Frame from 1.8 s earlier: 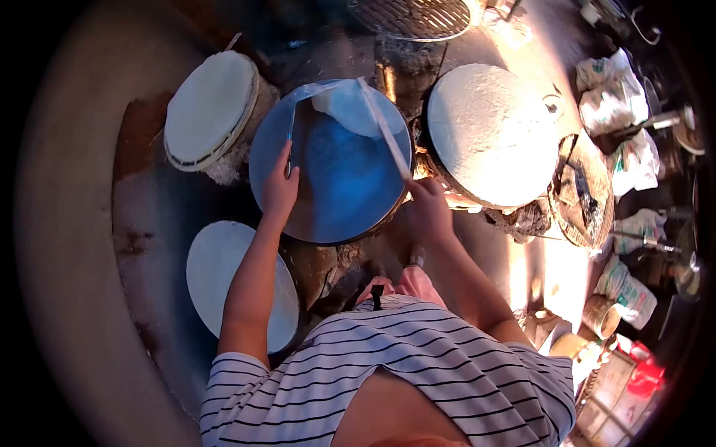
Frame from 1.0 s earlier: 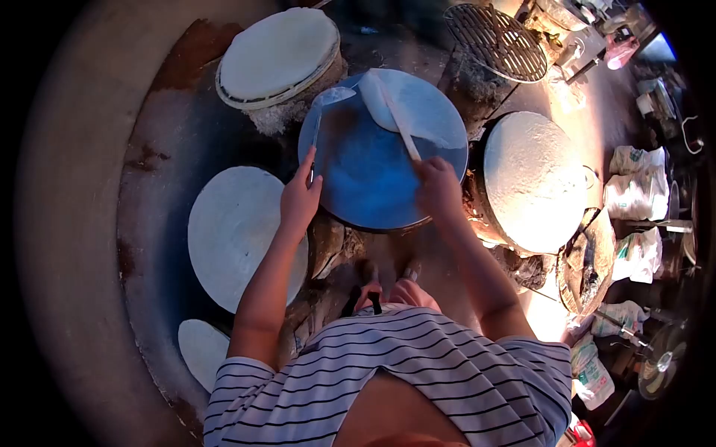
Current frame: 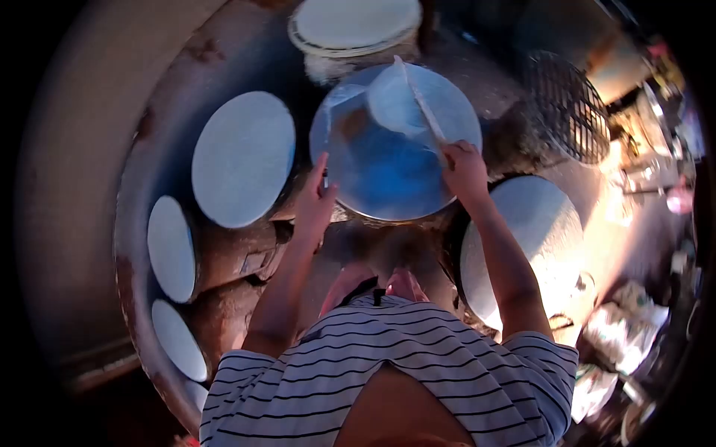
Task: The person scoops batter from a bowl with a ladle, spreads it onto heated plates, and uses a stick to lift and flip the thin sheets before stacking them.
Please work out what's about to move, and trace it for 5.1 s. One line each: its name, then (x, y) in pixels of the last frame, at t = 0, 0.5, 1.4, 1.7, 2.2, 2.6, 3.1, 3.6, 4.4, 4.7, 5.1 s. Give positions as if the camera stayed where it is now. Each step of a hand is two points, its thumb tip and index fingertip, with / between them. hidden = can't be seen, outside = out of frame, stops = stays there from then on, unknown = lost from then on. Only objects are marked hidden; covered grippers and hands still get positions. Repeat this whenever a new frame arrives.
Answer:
metal ladle: (327, 136) (316, 140) (326, 183) (339, 189) (318, 204) (298, 183) (215, 186) (209, 207) (302, 185) (336, 180) (373, 173)
flat wooden spreading stick: (426, 114) (397, 121) (378, 137) (383, 138) (422, 139) (411, 152) (294, 158) (381, 205) (428, 225) (437, 223) (464, 220)
left hand: (335, 187)/(324, 154) (329, 193)/(316, 165) (323, 236)/(316, 200) (328, 245)/(323, 212) (307, 263)/(304, 229) (301, 236)/(291, 206) (228, 242)/(217, 207) (215, 257)/(207, 221) (299, 250)/(293, 207) (338, 238)/(329, 193) (372, 228)/(366, 181)
right hand: (456, 164)/(449, 151) (437, 159)/(423, 146) (438, 153)/(425, 146) (440, 161)/(429, 156) (451, 149)/(442, 139) (458, 172)/(448, 164) (292, 188)/(299, 181) (367, 233)/(378, 223) (428, 274)/(431, 261) (444, 272)/(443, 259) (461, 266)/(466, 245)

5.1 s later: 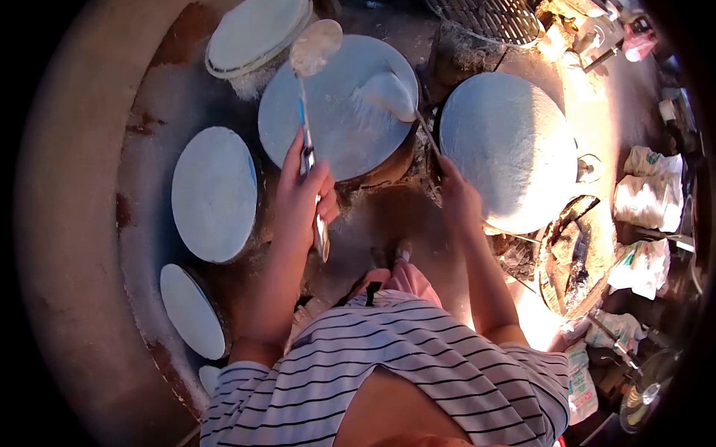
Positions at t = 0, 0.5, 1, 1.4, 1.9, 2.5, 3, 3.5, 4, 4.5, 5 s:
metal ladle: (304, 117) (314, 129) (324, 164) (263, 291) outside outside outside outside outside stops
flat wooden spreading stick: (428, 136) (389, 130) (358, 109) (388, 129) (305, 417) (287, 436) (279, 444) outside outside outside outside
left hand: (326, 163)/(305, 131) (315, 135)/(315, 130) (316, 177)/(314, 201) (274, 301)/(293, 326) outside outside outside outside outside outside outside
right hand: (450, 180)/(444, 159) (442, 166)/(431, 149) (406, 156)/(399, 141) (426, 175)/(419, 162) (328, 408)/(316, 411) (297, 433)/(287, 435) (294, 438)/(286, 441) (283, 440)/(281, 443) (294, 446)/outside (279, 440)/(278, 446) outside

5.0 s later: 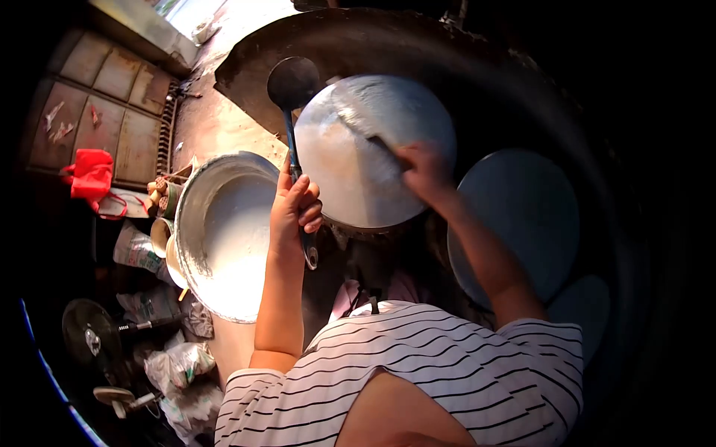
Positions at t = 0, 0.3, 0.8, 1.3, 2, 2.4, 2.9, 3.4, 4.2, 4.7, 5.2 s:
metal ladle: (292, 145) (288, 151) (264, 153) (251, 155) (249, 173) (277, 159) (199, 234) (162, 277) (215, 250) (286, 246) (288, 220)
flat wooden spreading stick: (383, 145) (367, 123) (360, 142) (361, 154) (377, 174) (401, 153) (296, 206) (350, 251) (381, 238) (416, 244) (439, 213)
left hand: (302, 177)/(294, 151) (300, 179)/(286, 154) (284, 182)/(267, 161) (273, 186)/(256, 165) (269, 207)/(248, 182) (283, 192)/(270, 162) (225, 245)/(213, 206) (205, 277)/(197, 239) (245, 264)/(238, 221) (292, 262)/(285, 214) (290, 243)/(284, 198)
right hand: (415, 164)/(404, 151) (399, 152)/(388, 142) (401, 164)/(390, 157) (408, 162)/(395, 158) (437, 171)/(420, 165) (453, 184)/(439, 175) (321, 253)/(320, 237) (345, 272)/(352, 265) (397, 274)/(400, 266) (414, 276)/(415, 268) (433, 242)/(439, 224)

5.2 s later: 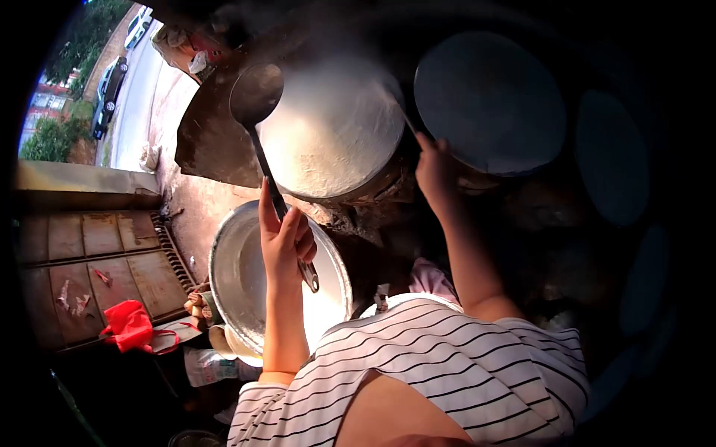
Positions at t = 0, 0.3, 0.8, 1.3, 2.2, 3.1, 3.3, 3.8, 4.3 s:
metal ladle: (265, 170) (273, 159) (255, 163) (268, 154) (297, 175) (315, 269) (335, 254) hidden hidden
flat wooden spreading stick: (411, 126) (416, 119) (373, 127) (373, 116) (355, 139) (529, 44) (507, 30) (500, 21) (508, 11)
left hand: (292, 211)/(268, 181) (300, 203)/(280, 172) (280, 192)/(264, 162) (283, 171)/(277, 152) (303, 178)/(300, 200) (326, 250)/(330, 253) (344, 196)/(332, 193) (444, 44)/(437, 39) (448, 42)/(437, 36)
right hand: (425, 153)/(419, 136) (421, 143)/(417, 127) (407, 156)/(399, 141) (407, 138)/(399, 127) (391, 181)/(386, 161) (542, 71)/(547, 70) (530, 61)/(534, 60) (532, 54)/(532, 53) (543, 48)/(541, 41)

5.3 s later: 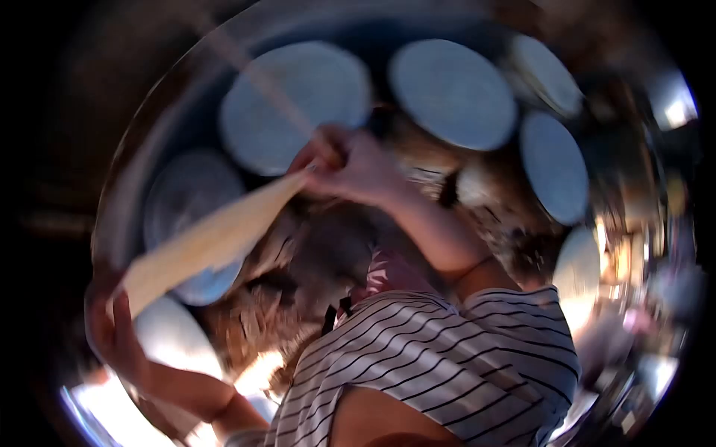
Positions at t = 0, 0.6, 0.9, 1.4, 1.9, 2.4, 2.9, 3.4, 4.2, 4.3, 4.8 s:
flat wooden spreading stick: (280, 103) (618, 82) (623, 92) (582, 82) (525, 57) (388, 35) (350, 13) (324, 0) (601, 237) (611, 279) (651, 286)
thin round cooked sheet: (213, 240) (554, 66) (577, 57) (540, 67) stops
thin round cooked sheet: (295, 106) (295, 106) (295, 106) (295, 106) (295, 106) (293, 115) (287, 102) (285, 66) (579, 231) (601, 266) (648, 248)
left hand: (115, 295)/(114, 284) (571, 28)/(560, 24) (570, 52)/(575, 53) (524, 79)/(529, 76) (374, 113)/(367, 104) (234, 123)/(212, 127) (217, 106)/(216, 116) (226, 91)/(225, 99) (568, 145)/(563, 139) (601, 201)/(597, 196) (663, 220)/(660, 215)
right hand: (306, 180)/(307, 168) (603, 92)/(609, 97) (608, 87)/(607, 89) (569, 92)/(567, 92) (529, 82)/(525, 80) (423, 77)/(421, 80) (369, 44)/(371, 42) (312, 13)/(317, 9) (576, 269)/(581, 275) (585, 303)/(588, 310) (643, 280)/(642, 287)

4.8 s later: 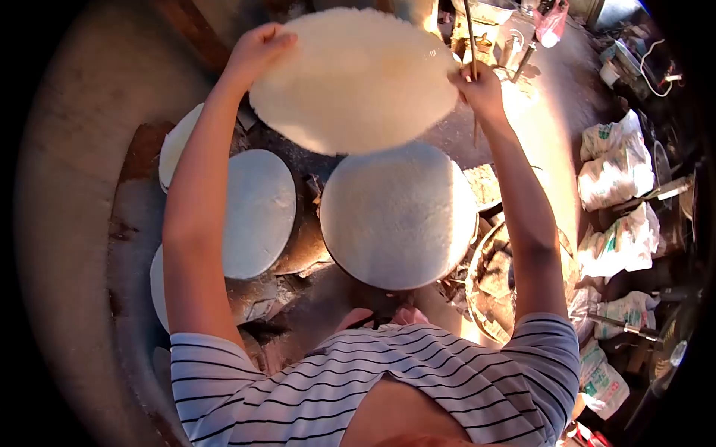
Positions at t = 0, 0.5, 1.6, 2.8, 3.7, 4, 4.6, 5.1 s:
flat wooden spreading stick: (472, 50) (419, 32) (240, 216) outside outside outside outside outside
thin round cooked sheet: (355, 80) (342, 44) (284, 157) hidden hidden hidden hidden hidden
left hand: (295, 39)/(290, 45) (305, 78)/(306, 76) (337, 358)/(315, 349) outside outside outside outside outside
right hand: (450, 75)/(465, 80) (398, 54)/(397, 52) (292, 267)/(290, 270) outside outside outside outside outside

